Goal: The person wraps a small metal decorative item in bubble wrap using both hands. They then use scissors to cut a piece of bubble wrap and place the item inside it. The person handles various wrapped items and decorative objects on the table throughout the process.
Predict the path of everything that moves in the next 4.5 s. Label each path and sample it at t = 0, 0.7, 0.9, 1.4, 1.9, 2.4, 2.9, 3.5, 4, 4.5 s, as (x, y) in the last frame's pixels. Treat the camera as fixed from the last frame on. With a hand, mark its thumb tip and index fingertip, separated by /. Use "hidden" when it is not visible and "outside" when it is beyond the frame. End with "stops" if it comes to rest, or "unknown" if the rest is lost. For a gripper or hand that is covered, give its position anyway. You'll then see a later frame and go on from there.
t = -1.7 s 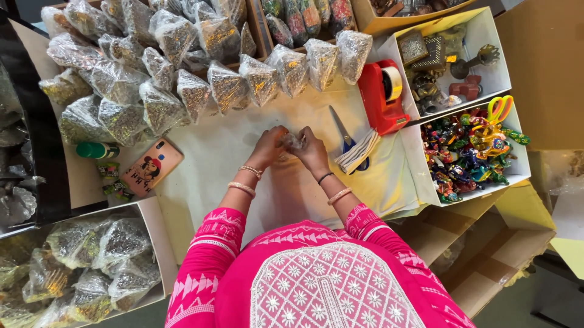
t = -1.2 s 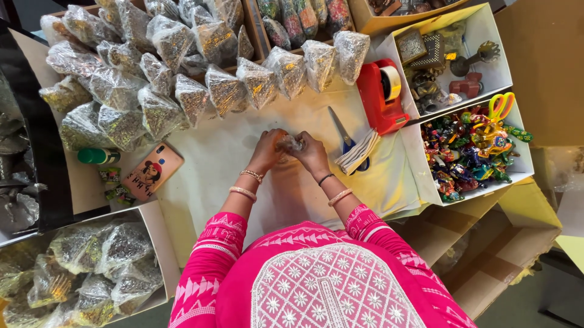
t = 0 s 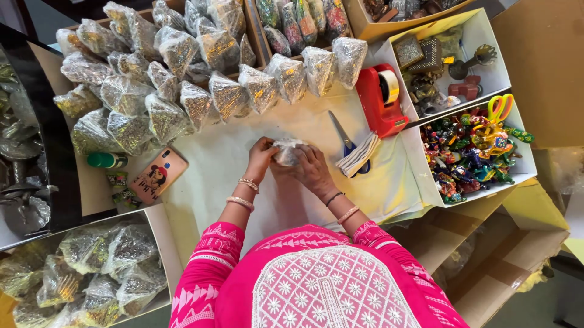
bubble-wrapped metal ornament: (287, 152) (293, 145) (293, 144) (288, 151) (276, 159) (237, 137) (162, 53) (192, 61) (191, 57) (185, 55)
left hand: (277, 146)/(277, 144) (286, 150)/(290, 146) (290, 158)/(291, 141) (284, 155)/(284, 144) (275, 165)/(273, 144) (240, 142)/(230, 124) (176, 56)/(142, 30) (205, 61)/(183, 43) (206, 60)/(183, 42) (188, 53)/(163, 41)
right hand: (292, 173)/(293, 152) (301, 147)/(297, 142) (303, 145)/(298, 141) (301, 148)/(294, 144) (308, 150)/(305, 146) (309, 163)/(309, 151) stops

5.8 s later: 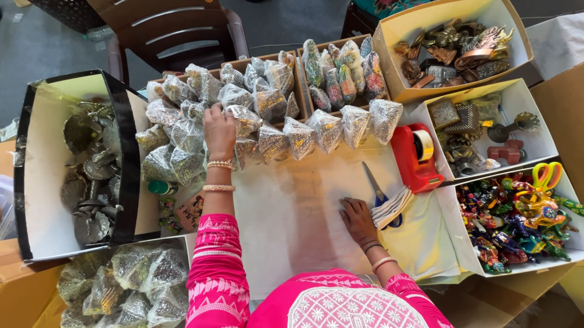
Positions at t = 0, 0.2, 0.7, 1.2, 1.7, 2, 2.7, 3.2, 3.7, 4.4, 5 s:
small striped white cloth: (391, 208) (391, 208) (391, 208) (391, 208) (391, 208) (391, 208) (412, 204) (413, 206) (417, 209) (354, 217) (356, 208)
blue-handled scissors: (379, 194) (379, 194) (379, 194) (379, 194) (379, 194) (379, 194) (383, 184) (391, 178) (389, 187) stops
left hand: (231, 113)/(222, 108) (212, 111)/(211, 107) (293, 234)/(296, 221) (241, 218)/(237, 215) (208, 232)/(207, 228) (257, 271)/(247, 239) (260, 270)/(250, 236) (255, 273)/(244, 242) (236, 272)/(228, 273) (93, 196)/(79, 196) (121, 181)/(116, 173)
right hand: (342, 212)/(341, 200) (342, 211)/(342, 199) (340, 210)/(339, 198) (337, 208)/(335, 197) (337, 205)/(336, 195) (335, 206)/(336, 196) (368, 204)/(371, 188) (370, 197)/(380, 180) (398, 213)/(410, 206) (354, 216)/(360, 218) (351, 214)/(355, 211)

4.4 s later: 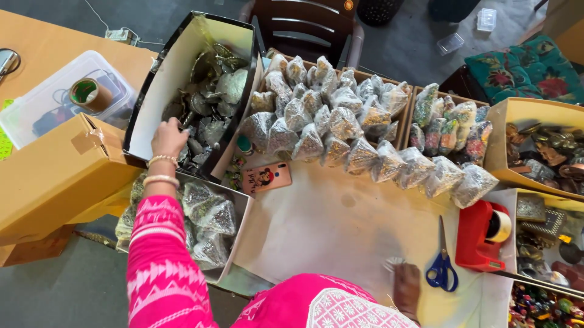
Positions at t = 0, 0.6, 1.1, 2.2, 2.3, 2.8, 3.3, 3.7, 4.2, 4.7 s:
small striped white cloth: (395, 266) (398, 259) (403, 260) (364, 212) (368, 218) (371, 235) (396, 250) (372, 233) (392, 257) (392, 252)
round scalloped metal ornament with stem: hidden hidden (218, 126) (337, 226) (343, 233) (359, 231) (369, 243) (359, 240) (372, 242) (386, 248)
left hand: (188, 129)/(177, 124) (206, 128)/(205, 119) (225, 124)/(222, 121) (340, 195)/(374, 197) (347, 199)/(378, 199) (353, 204)/(383, 203) (360, 214)/(388, 214) (366, 218)/(389, 233) (364, 212)/(381, 224) (384, 225)/(388, 223)
right hand: (395, 266)/(400, 270) (390, 262)/(395, 261) (392, 261)/(398, 262) (345, 233)/(353, 211) (355, 240)/(358, 223) (383, 248)/(381, 241) (396, 269)/(389, 255) (365, 244)/(371, 243) (389, 261)/(394, 252) (398, 253)/(391, 242)

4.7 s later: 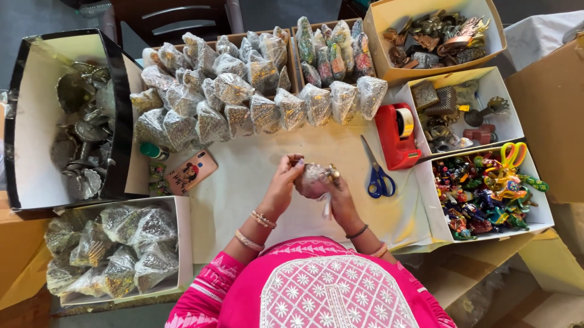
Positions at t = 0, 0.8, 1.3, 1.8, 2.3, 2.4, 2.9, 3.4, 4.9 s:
small striped white cloth: (318, 182) (324, 196) (321, 181) (316, 167) (338, 182) (335, 182) (329, 194) (329, 195) (329, 212)
round scalloped metal ornament with stem: (311, 181) (301, 180) (303, 178) (307, 170) (289, 171) (290, 174) (293, 177) (296, 176) (317, 183)
left hand: (298, 162)/(302, 159) (297, 166)/(300, 167) (303, 165)/(299, 161) (308, 163)/(303, 163) (282, 159)/(282, 158) (282, 160)/(283, 158) (284, 164)/(286, 159) (288, 162)/(289, 162) (315, 187)/(317, 168)
right hand: (323, 180)/(317, 174) (324, 181)/(320, 169) (310, 185)/(314, 179) (314, 180)/(314, 170) (339, 163)/(338, 163) (334, 169)/(333, 163) (315, 181)/(318, 179) (321, 174)/(319, 172) (320, 197)/(330, 182)

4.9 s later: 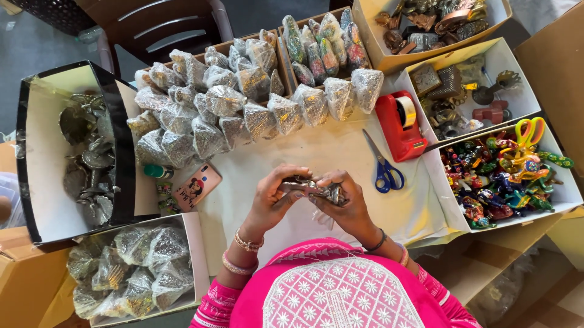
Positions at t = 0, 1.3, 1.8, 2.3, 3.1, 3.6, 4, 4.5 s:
small striped white cloth: (323, 214) (323, 204) (337, 189) (327, 197) (349, 173) (334, 168) stops
round scalloped metal ornament with stem: (306, 187) (314, 174) (298, 172) (308, 173) (290, 171) (271, 167) stops
left hand: (304, 192)/(304, 172) (315, 185)/(318, 170) (295, 171)/(292, 164) (299, 186)/(297, 165) (282, 168)/(284, 158) (254, 179)/(251, 172) (250, 185)/(244, 169) (253, 179)/(249, 167)
right hand: (314, 199)/(322, 184) (321, 173)/(319, 180) (340, 167)/(331, 175) (326, 179)/(319, 172) (343, 180)/(348, 160) (391, 203)/(394, 194) (469, 265)/(483, 267) (446, 266)/(461, 265)

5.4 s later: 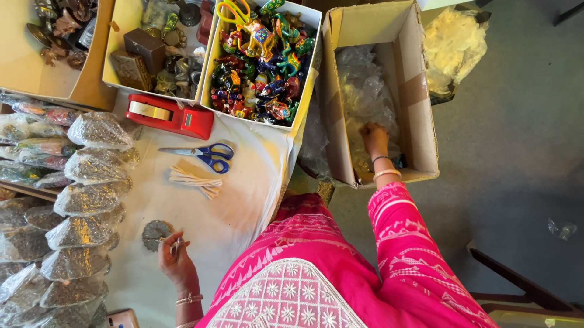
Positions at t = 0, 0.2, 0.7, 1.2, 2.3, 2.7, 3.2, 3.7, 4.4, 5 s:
piece of clear bubble wrap: hidden hidden hidden (373, 133) (379, 122) (389, 132) (376, 141) (369, 140) (346, 147) (335, 146)
left hand: (180, 238)/(179, 233) (183, 239)/(181, 234) (201, 231)/(200, 226) (206, 223)/(209, 218) (340, 155)/(339, 124) (366, 136)/(370, 133) (354, 146)/(356, 142) (358, 153)/(342, 119) (320, 154)/(312, 154) (308, 153)/(307, 160)
right hand: (359, 131)/(363, 131) (385, 121)/(389, 122) (352, 169)/(352, 164) (364, 138)/(365, 137) (392, 126)/(393, 121) (374, 147)/(383, 125) (389, 144)/(386, 134) (386, 134)/(389, 125) (376, 134)/(375, 123) (372, 132)/(372, 116)

